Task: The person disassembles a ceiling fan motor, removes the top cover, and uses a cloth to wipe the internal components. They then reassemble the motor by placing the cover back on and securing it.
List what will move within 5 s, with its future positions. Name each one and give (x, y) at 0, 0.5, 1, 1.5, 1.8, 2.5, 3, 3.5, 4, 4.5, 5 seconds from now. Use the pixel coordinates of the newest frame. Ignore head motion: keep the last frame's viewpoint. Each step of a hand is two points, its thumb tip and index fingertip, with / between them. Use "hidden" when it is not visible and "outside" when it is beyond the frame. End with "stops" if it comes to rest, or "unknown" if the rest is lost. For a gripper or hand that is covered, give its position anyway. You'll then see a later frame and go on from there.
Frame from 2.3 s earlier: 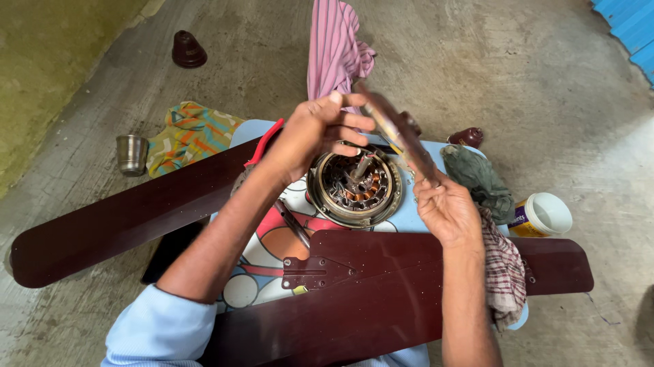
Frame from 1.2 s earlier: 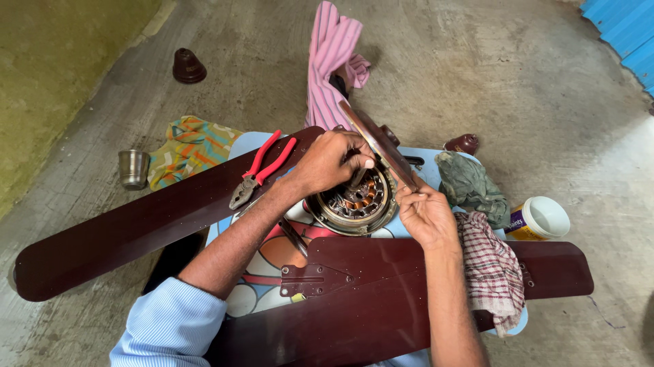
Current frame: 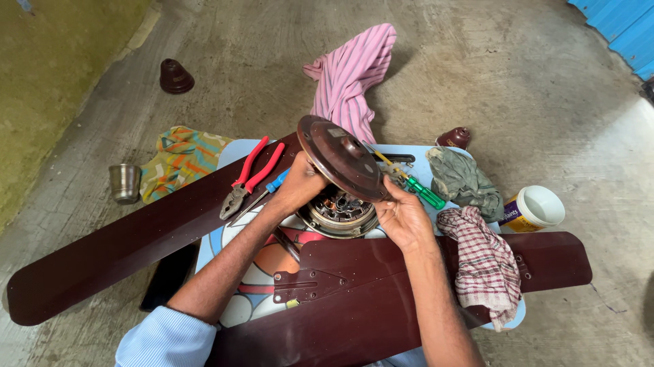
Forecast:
round maroon fan motor cover: (343, 158) (339, 158) (337, 167) (340, 168) (339, 170) (340, 169) (342, 169) (341, 175) (340, 186) (345, 185) (342, 190)
pink striped cloth: (347, 82) (347, 82) (347, 82) (347, 82) (347, 82) (347, 82) (347, 82) (347, 82) (347, 82) (347, 82) (342, 63)
left hand: (339, 174)/(343, 165) (340, 173)/(326, 143) (330, 180)/(323, 155) (328, 182)/(325, 163) (325, 181)/(326, 164) (308, 170)/(318, 157) (304, 148)/(319, 145) (307, 153)/(317, 150) (313, 172)/(309, 161) (337, 182)/(339, 143) (347, 188)/(350, 177)
right hand: (389, 177)/(384, 174) (387, 177)/(382, 167) (390, 177)/(383, 162) (389, 179)/(386, 161) (386, 181)/(382, 162) (390, 177)/(385, 161) (391, 176)/(386, 159) (387, 180)/(382, 168) (381, 195)/(380, 181) (390, 123)/(389, 125) (361, 110)/(359, 111)

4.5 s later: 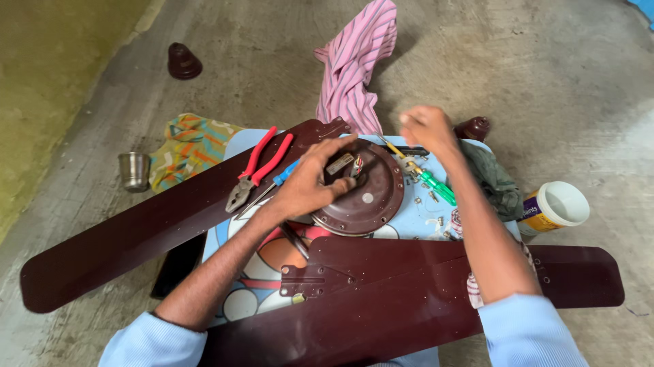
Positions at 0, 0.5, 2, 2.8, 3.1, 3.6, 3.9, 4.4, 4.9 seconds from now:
left hand: (348, 183)/(352, 142) (359, 191)/(362, 178) (338, 188)/(315, 148) (314, 184)/(302, 171) (313, 178)/(298, 166) (320, 176)/(298, 172) (336, 180)/(299, 156) (333, 176)/(300, 149) (305, 169)/(299, 167)
right hand: (404, 118)/(403, 120) (373, 102)/(371, 103) (359, 193)/(358, 159) (391, 189)/(405, 173) (389, 187)/(391, 170) (398, 178)/(394, 163) (376, 171)/(380, 155) (372, 178)/(385, 150) (393, 170)/(403, 166)

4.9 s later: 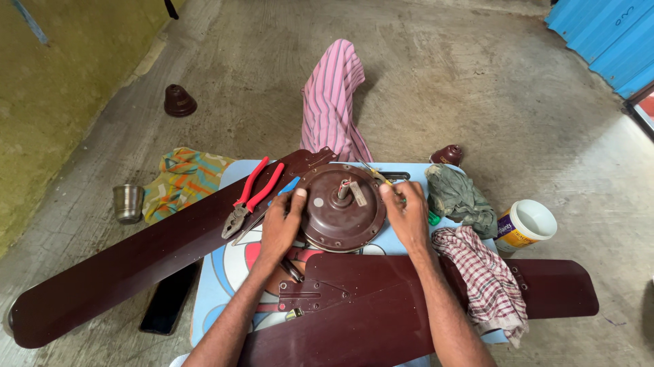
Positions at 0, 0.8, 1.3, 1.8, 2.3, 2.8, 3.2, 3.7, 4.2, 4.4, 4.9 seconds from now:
left hand: (298, 193)/(292, 193) (298, 195)/(299, 196) (296, 198)/(300, 197) (296, 198)/(300, 202) (298, 198)/(301, 205) (295, 196)/(300, 197) (297, 196)/(298, 183) (300, 199)/(297, 185) stops
right hand: (380, 193)/(388, 189) (325, 209)/(338, 183) (341, 217)/(336, 188) (332, 219)/(344, 188) (335, 217)/(341, 193) (335, 213)/(338, 190) (332, 213)/(346, 192) (321, 198)/(352, 182) (331, 216)/(345, 198) (332, 215)/(348, 193) (335, 209)/(345, 195)

